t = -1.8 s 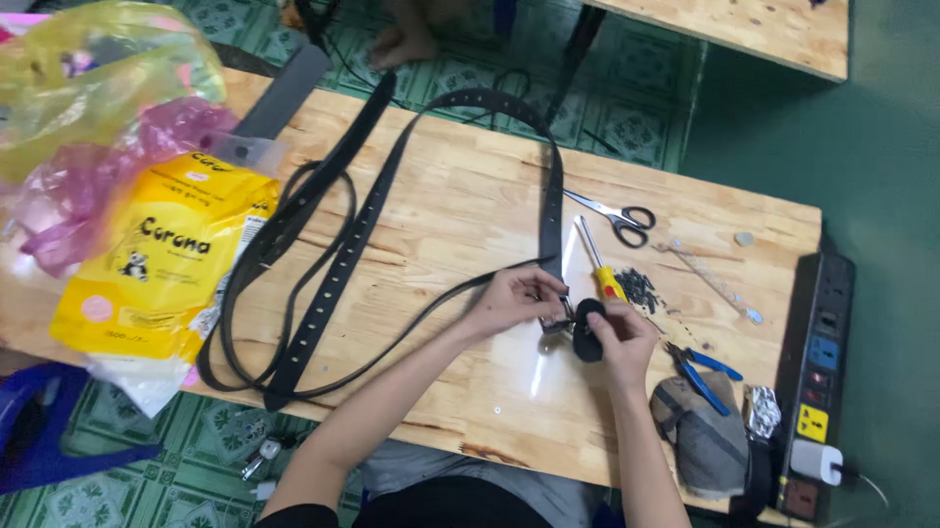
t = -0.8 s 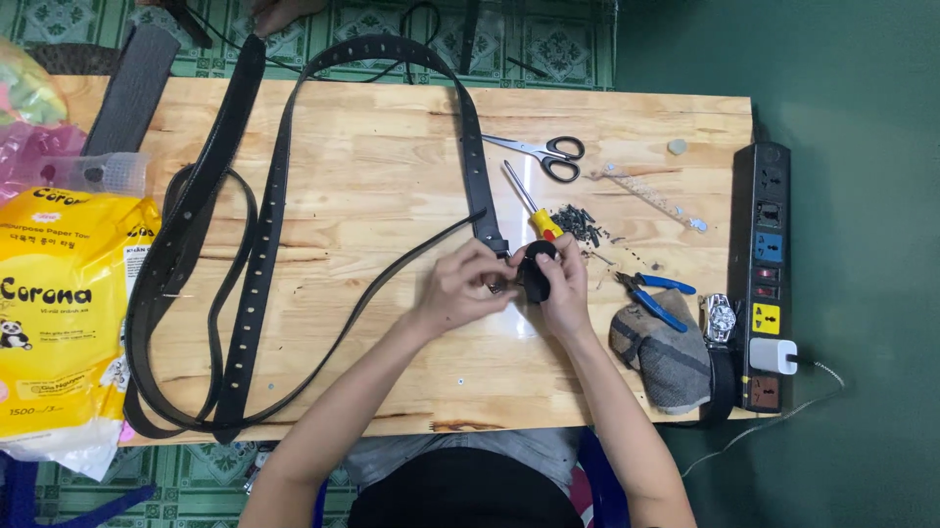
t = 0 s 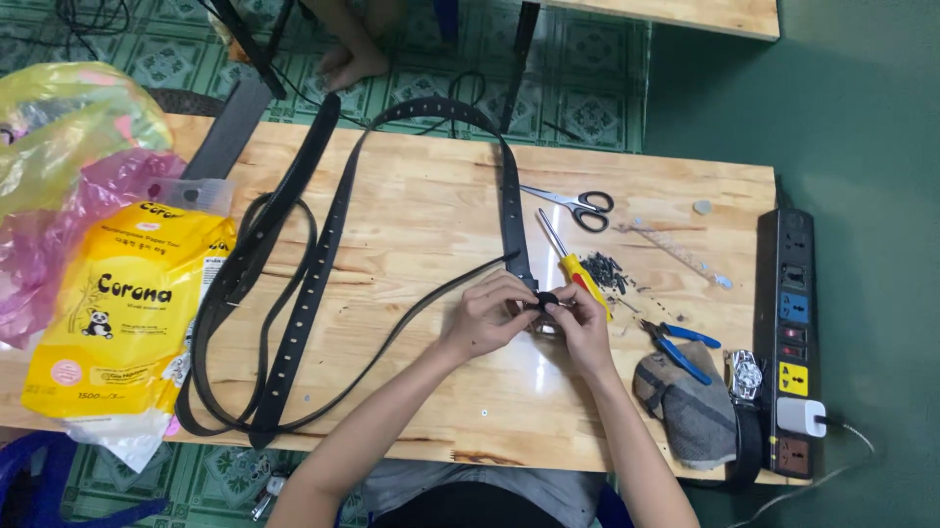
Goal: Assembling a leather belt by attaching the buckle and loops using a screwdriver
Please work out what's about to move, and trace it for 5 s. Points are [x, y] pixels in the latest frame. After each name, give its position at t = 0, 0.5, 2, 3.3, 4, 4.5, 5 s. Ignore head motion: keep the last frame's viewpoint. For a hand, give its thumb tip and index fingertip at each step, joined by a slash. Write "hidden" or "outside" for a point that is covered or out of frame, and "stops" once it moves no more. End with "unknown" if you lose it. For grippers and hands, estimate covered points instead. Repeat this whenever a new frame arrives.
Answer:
metal buckle with black leather tab: [545, 311] [535, 310] [531, 310] [536, 313] [542, 315] [551, 309] [593, 299]
left hand: [542, 309]/[540, 305] [532, 302]/[536, 279] [537, 303]/[534, 282] [531, 294]/[527, 300] [531, 302]/[533, 311] [534, 311]/[537, 319] [542, 310]/[540, 316]
right hand: [550, 304]/[553, 307] [538, 308]/[535, 299] [537, 304]/[535, 301] [551, 305]/[540, 298] [551, 301]/[545, 306] [557, 302]/[556, 297] [607, 283]/[611, 287]

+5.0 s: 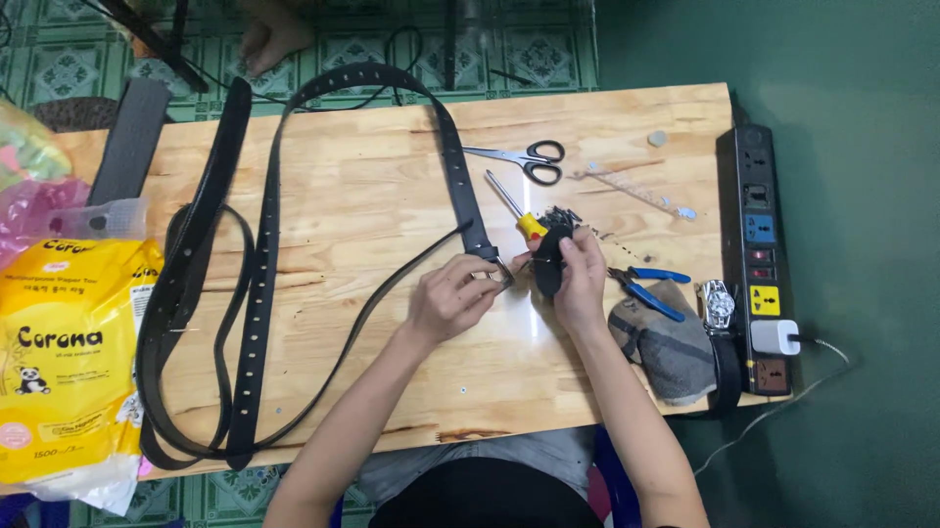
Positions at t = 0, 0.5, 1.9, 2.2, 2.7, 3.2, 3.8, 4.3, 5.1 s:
plain black leather belt strap: [276, 436] [276, 436] [279, 429] [279, 432] [268, 463] [179, 487] [286, 455] [284, 415] [278, 409]
metal buckle with black leather tab: [549, 260] [595, 257] [524, 277] [520, 282] [524, 296] [525, 303] [540, 282] [521, 297] [517, 313]
left hand: [496, 282]/[494, 289] [499, 279]/[498, 293] [468, 255]/[467, 241] [463, 266]/[463, 268] [327, 275]/[318, 275] [62, 503]/outside [492, 275]/[501, 261] [486, 287]/[504, 268] [484, 312]/[505, 285]
right hand: [561, 240]/[566, 243] [619, 240]/[617, 244] [514, 260]/[516, 264] [505, 263]/[508, 270] [504, 279]/[504, 280] [518, 282]/[530, 292] [531, 270]/[533, 263] [507, 289]/[502, 285] [509, 300]/[496, 307]

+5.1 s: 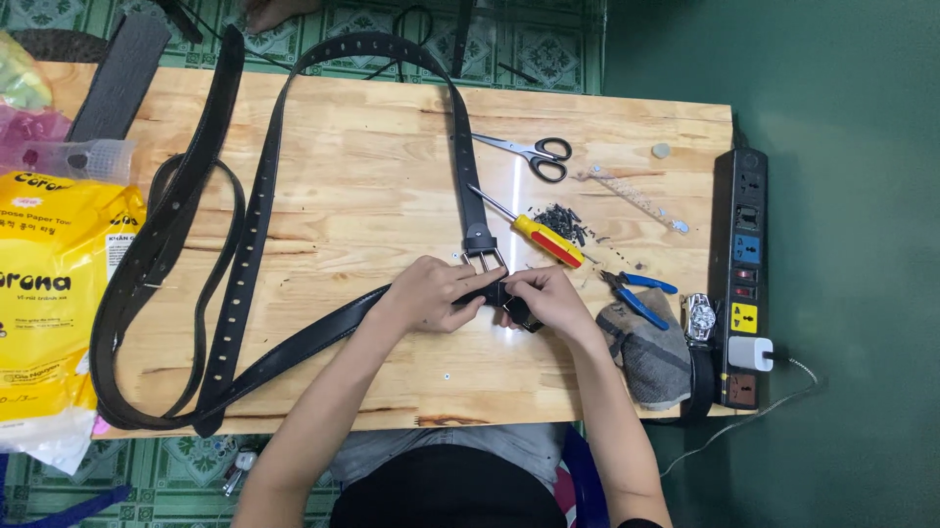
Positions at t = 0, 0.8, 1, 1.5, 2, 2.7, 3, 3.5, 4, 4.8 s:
metal buckle with black leather tab: [513, 304] [514, 302] [519, 296] [532, 264] [525, 258] stops
left hand: [481, 299]/[505, 274] [482, 293]/[509, 271] [487, 288]/[497, 274] [485, 286]/[494, 262] [486, 280]/[494, 258] [487, 290]/[493, 257] [488, 282]/[494, 256] stops
right hand: [506, 289]/[492, 295] [504, 289]/[498, 305] [511, 268]/[503, 294] [541, 262]/[523, 243] [512, 275]/[514, 254] [500, 283]/[508, 261] [500, 280]/[510, 260] [505, 269]/[508, 256] stops

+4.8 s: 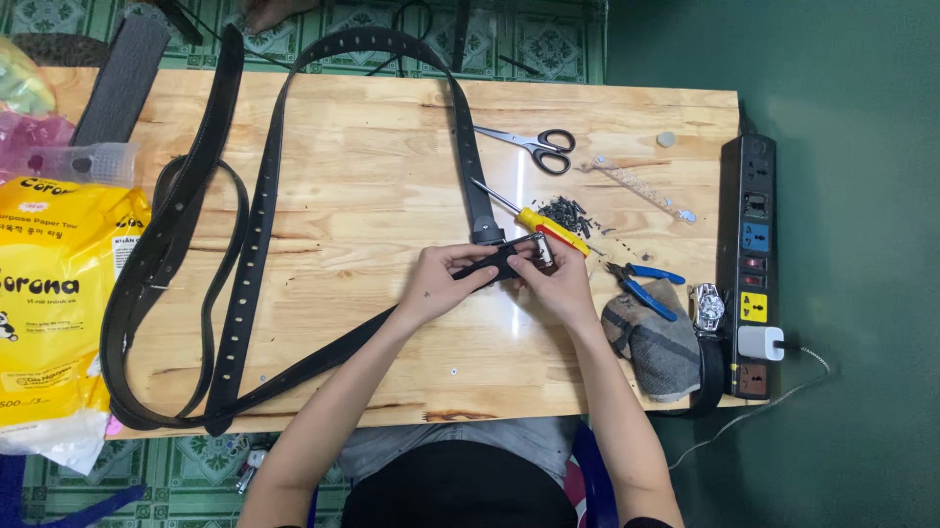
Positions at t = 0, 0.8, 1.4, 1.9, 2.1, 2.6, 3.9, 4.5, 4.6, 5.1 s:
plain black leather belt strap: [270, 389] [272, 392] [271, 396] [275, 398] [272, 399] [261, 401] [259, 399] stops
metal buckle with black leather tab: [527, 255] [529, 253] [526, 256] [498, 258] [498, 258] [496, 260] stops
left hand: [492, 272]/[495, 245] [494, 276]/[501, 252] [495, 275]/[498, 270] [483, 260]/[487, 258] stops
right hand: [513, 259]/[517, 247] [525, 247]/[541, 227] [524, 246]/[548, 220] [606, 237]/[610, 229] [601, 271]/[596, 272] [566, 297]/[575, 284] [575, 218]/[572, 220] [582, 223]/[576, 217] stops

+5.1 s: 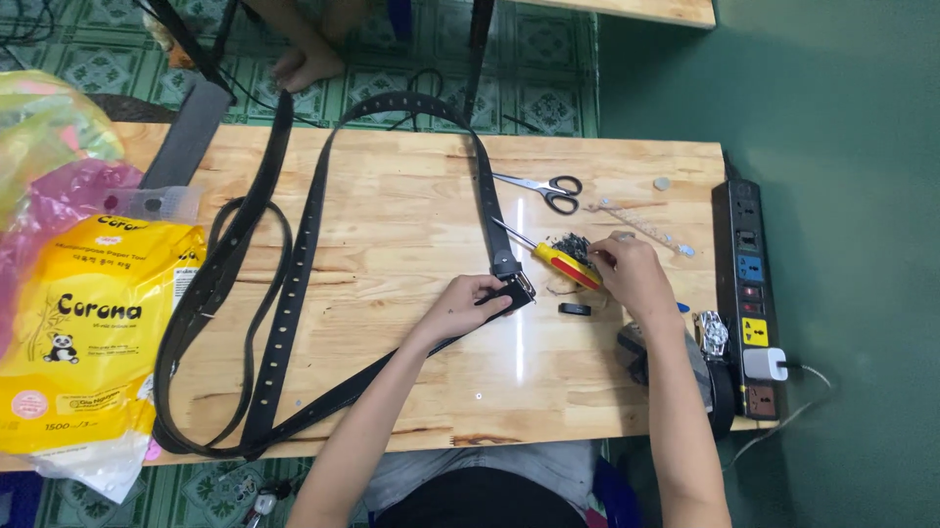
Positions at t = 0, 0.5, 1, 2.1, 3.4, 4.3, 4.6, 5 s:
yellow and red screwdriver: [543, 252] [543, 252] [543, 252] hidden [605, 286] [608, 298] [609, 299] [601, 300]
right hand: [596, 259]/[590, 254] [599, 252]/[592, 248] [578, 242]/[570, 237] [496, 232]/[493, 215] [631, 259]/[635, 248] [645, 279]/[648, 285] [641, 277]/[642, 283] [619, 290]/[632, 304]

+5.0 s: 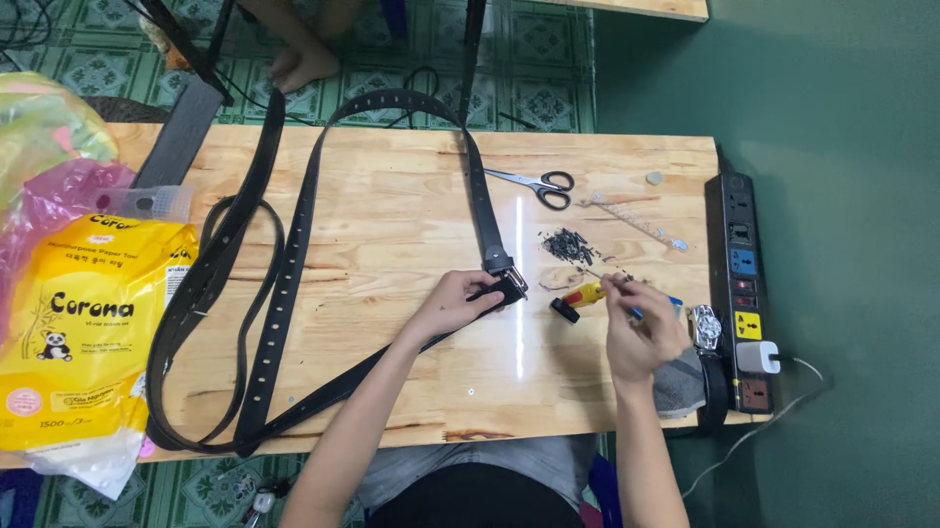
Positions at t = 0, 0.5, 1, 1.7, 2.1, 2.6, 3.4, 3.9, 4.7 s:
plain black leather belt strap: [291, 417] [298, 417] [298, 421] [298, 420] [298, 422] [297, 422] [288, 429] [292, 450] [286, 452]
metal buckle with black leather tab: [510, 286] [510, 282] [507, 272] [511, 270] [508, 269] [509, 271] [488, 266] [417, 225] [421, 225]
yellow and red screwdriver: [592, 292] [591, 284] [593, 291] [539, 358] [537, 354] [537, 354] [535, 340] [494, 274] [495, 275]
left hand: [500, 295]/[502, 288] [502, 289]/[504, 281] [498, 281]/[499, 271] [501, 285]/[506, 271] [500, 285]/[510, 277] [503, 286]/[511, 281] [486, 283]/[499, 272] [425, 246]/[435, 233] [429, 249]/[441, 232]
right hand: [608, 279]/[620, 293] [579, 283]/[595, 273] [580, 302]/[600, 275] [535, 374]/[534, 342] [537, 369]/[534, 335] [536, 369]/[533, 335] [540, 370]/[551, 352] [503, 306]/[515, 279] [512, 294]/[519, 274]

